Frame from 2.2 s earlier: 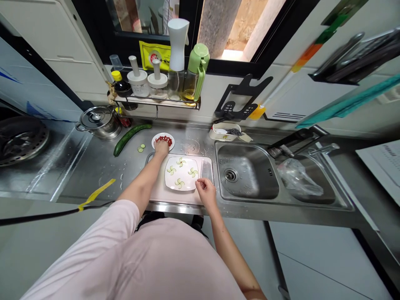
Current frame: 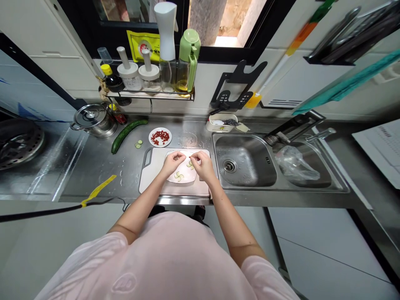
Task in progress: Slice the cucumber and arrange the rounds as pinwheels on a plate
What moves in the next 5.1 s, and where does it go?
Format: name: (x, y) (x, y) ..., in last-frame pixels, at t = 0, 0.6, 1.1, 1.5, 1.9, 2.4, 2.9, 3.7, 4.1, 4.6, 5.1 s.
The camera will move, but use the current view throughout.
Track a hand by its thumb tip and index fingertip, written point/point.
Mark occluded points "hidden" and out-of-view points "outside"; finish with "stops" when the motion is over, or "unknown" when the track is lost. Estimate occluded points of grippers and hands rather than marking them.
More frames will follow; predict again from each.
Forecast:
small red chili piece: (189, 157) (191, 164) (191, 164) (191, 164) (192, 164) hidden hidden (191, 164) stops
left hand: (185, 157)/(185, 158) (188, 163)/(188, 161) (190, 163)/(190, 162) (191, 163)/(190, 162) (191, 163)/(190, 163) (189, 162)/(189, 162) (185, 157)/(185, 156) (160, 139)/(161, 139) (162, 139)/(161, 139) (162, 138)/(160, 138) (169, 139)/(170, 139)
right hand: (192, 158)/(191, 160) (193, 164)/(193, 166) (193, 164)/(193, 165) (193, 164)/(193, 165) (194, 164)/(194, 165) (194, 163)/(194, 164) (193, 164)/(193, 166) (194, 168)/(193, 169) (196, 168)/(195, 170) (197, 168)/(196, 170) (194, 166)/(193, 167)

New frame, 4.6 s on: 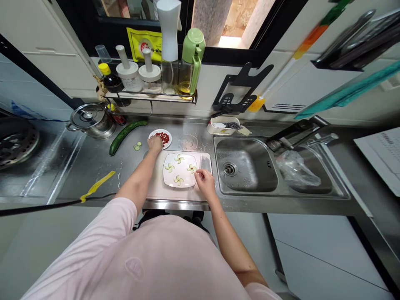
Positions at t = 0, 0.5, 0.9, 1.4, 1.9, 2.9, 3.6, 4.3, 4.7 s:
small red chili piece: hidden (170, 141) (177, 149) (178, 159) (179, 162) (180, 169) (179, 179) stops
left hand: (161, 140)/(160, 140) (169, 142)/(170, 142) (176, 150)/(177, 151) (178, 162)/(177, 162) (179, 165)/(178, 161) (179, 169)/(178, 170) (174, 176)/(173, 174) (176, 178)/(175, 178) (176, 179)/(175, 178)
right hand: (197, 173)/(196, 174) (194, 170)/(193, 171) (188, 160)/(187, 161) (181, 162)/(180, 161) (183, 163)/(181, 164) (184, 170)/(183, 171) (182, 179)/(181, 181) stops

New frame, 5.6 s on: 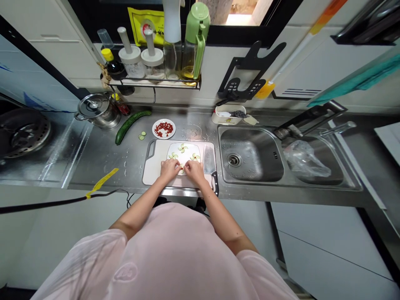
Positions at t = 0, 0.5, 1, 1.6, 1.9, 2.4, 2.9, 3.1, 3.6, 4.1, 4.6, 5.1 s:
small red chili piece: hidden hidden hidden hidden hidden hidden (166, 124) (169, 126) (176, 137) (178, 142) (176, 144) (175, 148)
left hand: (180, 167)/(179, 166) (178, 162)/(177, 161) (165, 137)/(165, 136) (167, 132)/(169, 131) (167, 133)/(169, 131) (166, 130)/(167, 129) (167, 126)/(166, 123) (169, 127)/(168, 125) (176, 137)/(175, 136) (177, 144)/(176, 142) (175, 145)/(174, 146) (168, 148)/(168, 150)
right hand: (186, 166)/(186, 168) (192, 164)/(192, 165) (194, 166)/(194, 167) (196, 167)/(195, 168) (197, 167)/(196, 169) (196, 166)/(195, 168) (193, 164)/(192, 166) (191, 160)/(190, 162) (185, 144)/(183, 145) (180, 143)/(179, 143) (178, 145)/(177, 147) (178, 148)/(178, 150)

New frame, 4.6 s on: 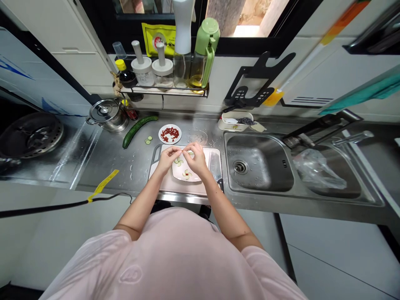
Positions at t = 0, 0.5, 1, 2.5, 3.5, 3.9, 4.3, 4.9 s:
small red chili piece: (182, 150) (181, 154) (180, 161) stops
left hand: (181, 152)/(181, 152) (174, 154)/(174, 155) (165, 161)/(166, 158) (177, 161)/(174, 154) (176, 159)/(173, 153) (167, 163)/(165, 159) (173, 172)/(169, 167) (177, 173)/(174, 169)
right hand: (185, 151)/(184, 153) (185, 154)/(184, 156) (182, 161)/(181, 162) (181, 161)/(182, 162) (183, 159)/(183, 161) (208, 168)/(206, 168) (204, 181)/(206, 175) (198, 178)/(203, 173)

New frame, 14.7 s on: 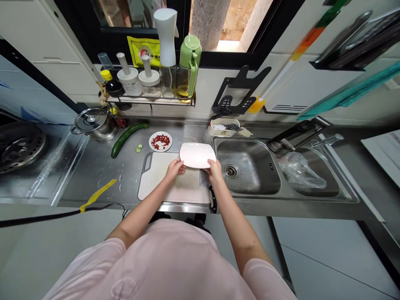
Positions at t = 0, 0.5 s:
empty white plate: (198, 155) (189, 146)
left hand: (185, 161)/(184, 161) (178, 154)/(177, 152)
right hand: (208, 160)/(209, 157) (197, 153)/(200, 150)

